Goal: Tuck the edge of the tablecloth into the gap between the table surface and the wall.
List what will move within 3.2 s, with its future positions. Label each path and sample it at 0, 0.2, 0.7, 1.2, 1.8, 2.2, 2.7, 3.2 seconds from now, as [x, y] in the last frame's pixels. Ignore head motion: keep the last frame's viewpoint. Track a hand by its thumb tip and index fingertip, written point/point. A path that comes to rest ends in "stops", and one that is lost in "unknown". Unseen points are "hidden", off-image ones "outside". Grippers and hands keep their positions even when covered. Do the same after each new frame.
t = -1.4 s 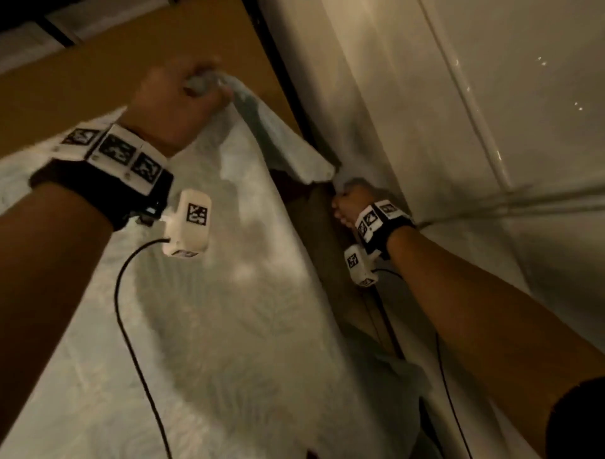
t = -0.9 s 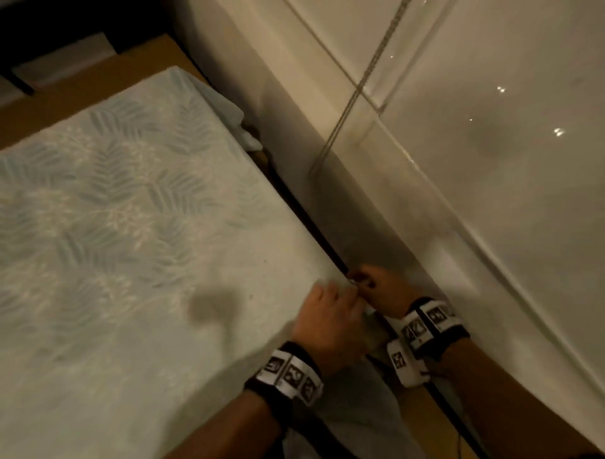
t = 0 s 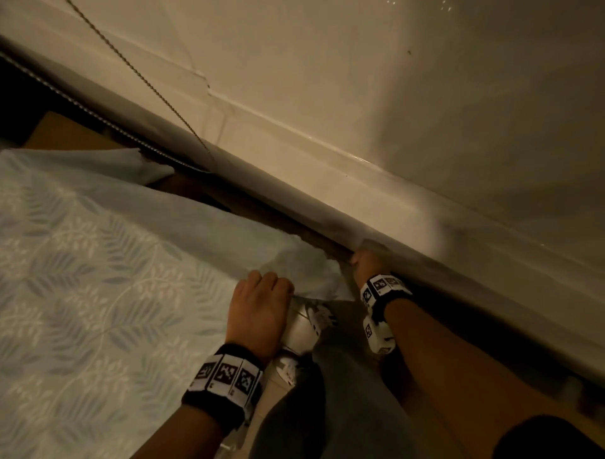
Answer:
pale blue leaf-patterned tablecloth: [118, 303] [116, 304] [123, 299] [126, 290] [76, 321] [16, 398] outside outside
left hand: [287, 295]/[287, 295] [284, 295]/[283, 295] [286, 295]/[283, 295] [287, 292]/[286, 294] [293, 307]/[293, 302] [279, 355]/[284, 334] outside outside
right hand: [353, 267]/[354, 265] [336, 259]/[344, 269] [325, 282]/[323, 273] [350, 283]/[352, 273] [325, 281]/[327, 285] [334, 285]/[334, 263] outside outside

